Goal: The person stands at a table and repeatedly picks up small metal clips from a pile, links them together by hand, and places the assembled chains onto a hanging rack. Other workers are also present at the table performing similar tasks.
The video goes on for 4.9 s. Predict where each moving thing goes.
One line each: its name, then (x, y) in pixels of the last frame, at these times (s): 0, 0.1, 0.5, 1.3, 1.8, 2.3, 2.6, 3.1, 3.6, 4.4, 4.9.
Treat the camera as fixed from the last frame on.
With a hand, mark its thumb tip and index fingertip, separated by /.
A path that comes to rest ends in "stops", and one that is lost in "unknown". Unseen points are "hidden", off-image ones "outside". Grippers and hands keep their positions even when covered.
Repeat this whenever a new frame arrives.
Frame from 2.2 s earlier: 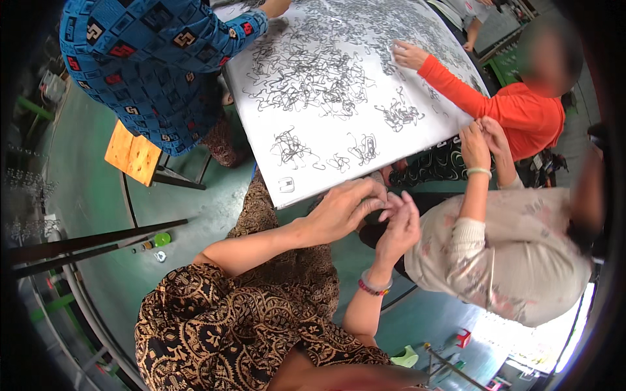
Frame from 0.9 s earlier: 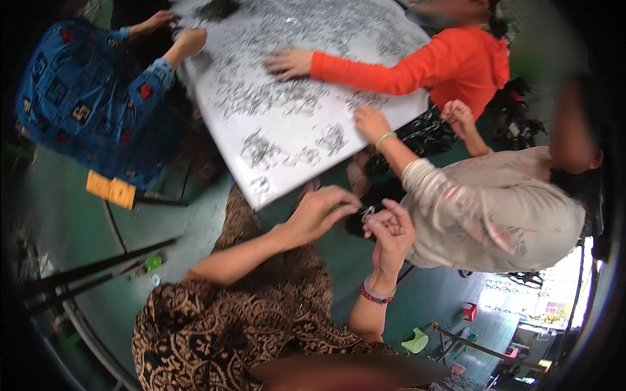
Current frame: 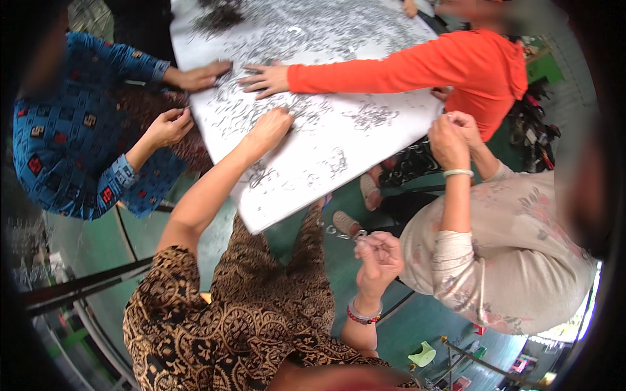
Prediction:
chain of linked metal clips: (352, 237) (354, 236) (356, 236) (362, 222) hidden hidden hidden (365, 249) (361, 244) (363, 237) (358, 237)
small metal clip: hidden hidden hidden hidden hidden hidden (380, 175) (375, 241) hidden hidden hidden
left hand: (284, 127)/(284, 125) (280, 127)/(282, 123) (316, 145)/(315, 143) (354, 239)/(356, 231) (344, 244)/(346, 236) (343, 252)/(347, 244) (347, 254)/(352, 245) (355, 249)/(358, 240) (288, 130)/(284, 129) (360, 235)/(360, 230) (368, 269)/(369, 261)
right hand: (361, 242)/(374, 233) (360, 240)/(373, 231) (362, 240)/(373, 231) (368, 213)/(368, 206) (327, 124)/(327, 120) (337, 115)/(335, 109) (376, 189)/(390, 165) (374, 251)/(401, 229) (371, 249)/(395, 232) (364, 243)/(382, 229) (390, 154)/(395, 151)

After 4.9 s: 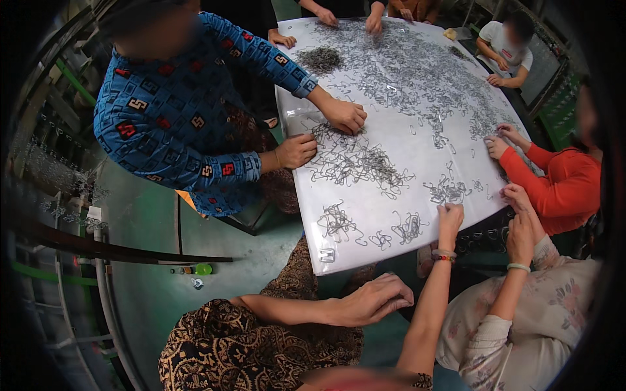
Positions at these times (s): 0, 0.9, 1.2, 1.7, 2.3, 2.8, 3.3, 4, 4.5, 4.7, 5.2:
chain of linked metal clips: (402, 278) (395, 276) (401, 272) (396, 284) (384, 287) (390, 286) (393, 293) (392, 290) (391, 287) (393, 288) (372, 294)
small metal clip: hidden (420, 259) (407, 272) (403, 281) hidden hidden hidden hidden hidden hidden hidden
small metal clip: hidden hidden hidden hidden hidden hidden hidden (425, 220) (396, 285) hidden hidden
left hand: (405, 305)/(407, 299) (390, 276)/(392, 271) (394, 271)/(396, 265) (388, 286)/(393, 278) (364, 185)/(364, 181) (387, 284)/(390, 281) (385, 289)/(389, 287) (379, 295)/(383, 290) (384, 288)/(388, 279) (382, 278)/(389, 269) (371, 181)/(370, 176)
right hand: (441, 208)/(446, 206) (422, 263)/(426, 255) (409, 279)/(420, 269) (401, 287)/(416, 280) (395, 294)/(409, 290) (394, 287)/(407, 282) (420, 265)/(422, 257) (423, 228)/(425, 222) (396, 291)/(410, 288) (397, 291)/(411, 290) (379, 303)/(394, 301)

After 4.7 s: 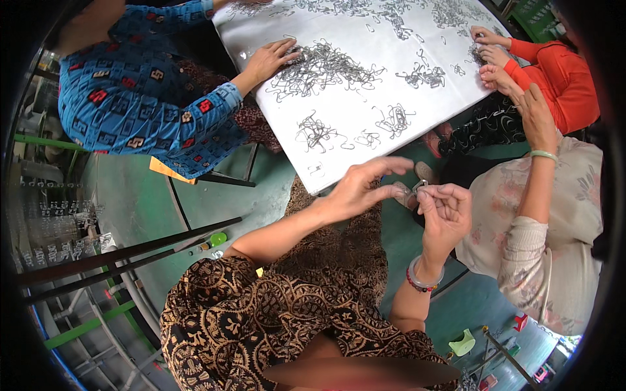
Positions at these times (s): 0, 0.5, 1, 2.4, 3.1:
chain of linked metal clips: (416, 190) (392, 203) (392, 209) (420, 190) hidden
left hand: (399, 180)/(404, 168) (358, 87)/(356, 83) (356, 129)/(356, 123) (404, 195)/(407, 193) (402, 207)/(405, 199)
right hand: (422, 193)/(439, 188) (404, 214)/(423, 207) (407, 211)/(426, 198) (432, 185)/(438, 171) (418, 95)/(423, 85)

